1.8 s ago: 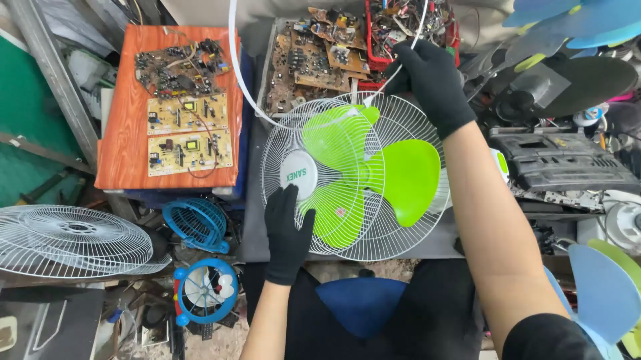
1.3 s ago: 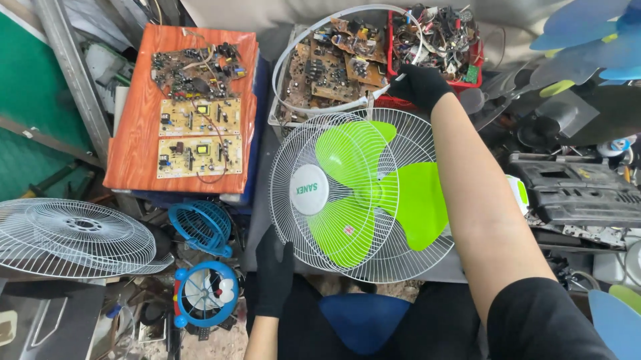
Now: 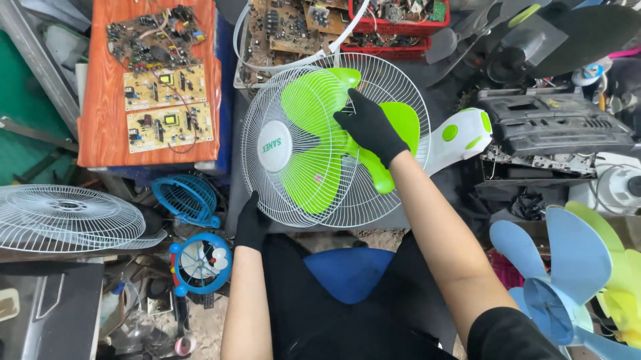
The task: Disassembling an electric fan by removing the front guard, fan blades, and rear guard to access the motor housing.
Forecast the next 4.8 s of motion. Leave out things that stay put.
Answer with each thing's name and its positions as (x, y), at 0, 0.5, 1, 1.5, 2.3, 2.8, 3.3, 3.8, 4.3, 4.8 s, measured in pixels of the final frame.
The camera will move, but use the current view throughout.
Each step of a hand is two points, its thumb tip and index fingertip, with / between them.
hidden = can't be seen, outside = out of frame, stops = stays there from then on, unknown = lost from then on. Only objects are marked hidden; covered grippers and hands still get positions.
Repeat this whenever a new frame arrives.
white wire front fan guard with SANEX badge: (298, 148) (288, 163) (272, 17) outside (292, 4) (289, 6) (287, 3) outside (289, 25) (289, 25)
electric fan with green blades and white rear guard: (346, 140) (346, 140) (346, 140) (346, 140) (334, 138) (327, 151) (325, 154) (327, 156) (332, 164) (314, 167)
green blade locking cap: (340, 140) (340, 140) (340, 140) (340, 140) (333, 136) (326, 151) (323, 153) (326, 156) (331, 164) (312, 167)
left hand: (274, 211)/(263, 193) (253, 205)/(249, 197) (216, 97)/(188, 94) (259, 55)/(236, 47) (275, 139)/(280, 144) (267, 159)/(273, 165) (267, 166)/(272, 172) (262, 171)/(270, 176) (266, 182)/(269, 182) (248, 187)/(249, 185)
right hand: (338, 114)/(349, 92) (334, 150)/(338, 130) (371, 19)/(358, 1) outside (359, 29)/(368, 25) (360, 28)/(369, 22) (361, 26)/(363, 20) outside (367, 74)/(367, 69) (409, 119)/(411, 106)

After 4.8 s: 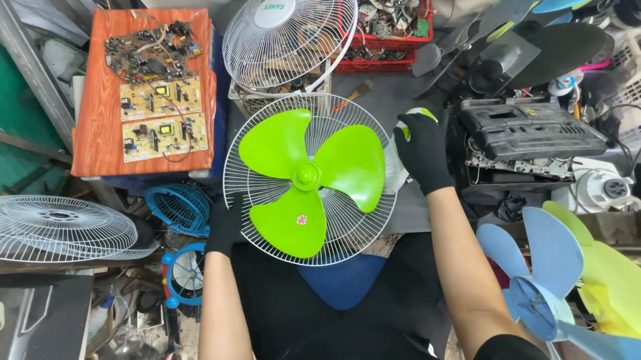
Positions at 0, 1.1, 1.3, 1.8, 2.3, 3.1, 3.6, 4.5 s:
electric fan with green blades and white rear guard: (307, 176) (262, 172) (270, 166) (302, 140) (299, 161) (300, 128) stops
green blade locking cap: (306, 176) (263, 172) (275, 165) (310, 141) (308, 165) (307, 132) (304, 141) (310, 136)
left hand: (243, 196)/(243, 195) (138, 167)/(155, 181) (146, 147)/(135, 176) (226, 59)/(217, 90) (224, 138)/(208, 117) (216, 78)/(217, 62) (216, 101)/(215, 83) (246, 123)/(217, 91)
right hand: (397, 130)/(399, 117) (378, 159)/(382, 149) (372, 167)/(373, 160) (363, 185)/(374, 200) (357, 193)/(373, 207) (370, 177)/(366, 194) (356, 168)/(351, 180) (302, 144)/(322, 144)

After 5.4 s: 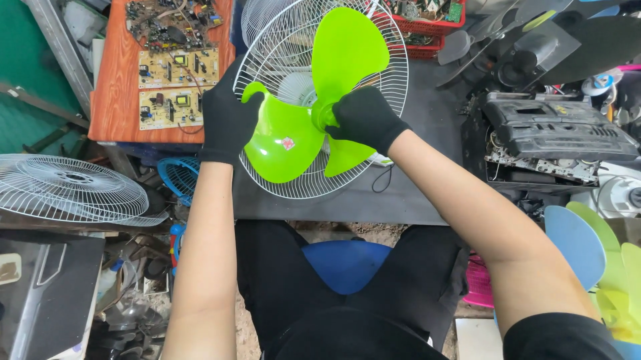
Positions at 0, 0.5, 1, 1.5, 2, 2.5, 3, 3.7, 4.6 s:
left hand: (259, 94)/(248, 57) (258, 97)/(248, 61) (261, 97)/(248, 63) (260, 101)/(249, 69) (268, 99)/(250, 66) (268, 100)/(246, 68) (267, 99)/(246, 69) (269, 98)/(245, 66) (268, 90)/(246, 74)
right hand: (329, 127)/(335, 116) (324, 128)/(337, 121) (337, 107)/(339, 132) (331, 132)/(335, 113) (328, 123)/(340, 112) (331, 134)/(333, 116) (323, 127)/(339, 117) (324, 131)/(335, 116) (322, 134)/(333, 122)

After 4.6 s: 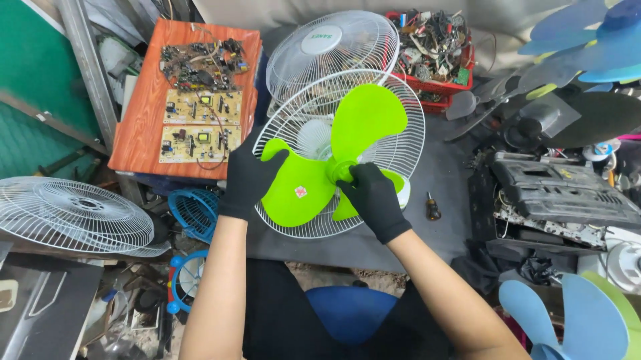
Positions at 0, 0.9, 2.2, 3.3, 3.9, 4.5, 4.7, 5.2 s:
left hand: (293, 143)/(273, 127) (297, 148)/(277, 142) stops
right hand: (338, 184)/(349, 174) (342, 192)/(358, 175) (347, 187)/(359, 164) (349, 187)/(354, 172) (353, 186)/(349, 177) (351, 187)/(352, 173) stops

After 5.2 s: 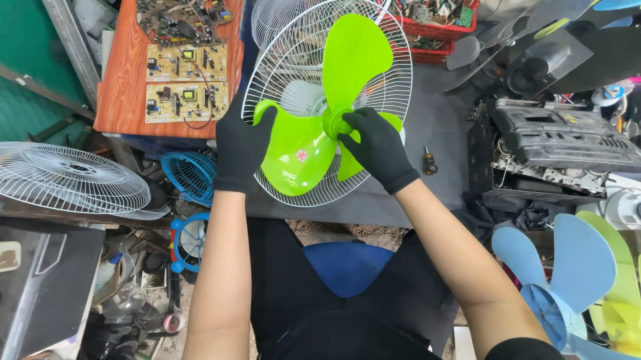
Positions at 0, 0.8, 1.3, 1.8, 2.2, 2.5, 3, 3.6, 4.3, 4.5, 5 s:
left hand: (276, 96)/(259, 89) (276, 100)/(260, 93) (277, 98)/(259, 94) (277, 98)/(257, 91) (276, 98)/(256, 92) (276, 99)/(258, 92) (276, 101)/(258, 93) (276, 102)/(254, 92) (260, 120)/(242, 99) (261, 121)/(245, 103) (248, 129)/(244, 113)

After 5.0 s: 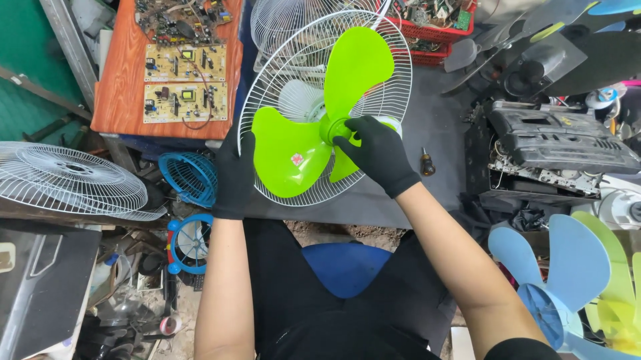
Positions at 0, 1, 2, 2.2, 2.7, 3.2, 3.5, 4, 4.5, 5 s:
left hand: (247, 128)/(243, 113) (254, 132)/(251, 119) (251, 136)/(247, 120) (253, 134)/(251, 121) (250, 132)/(250, 123) (257, 131)/(253, 118) (257, 137)/(251, 119) (258, 141)/(252, 123) (257, 138)/(252, 121) (257, 135)/(252, 119)

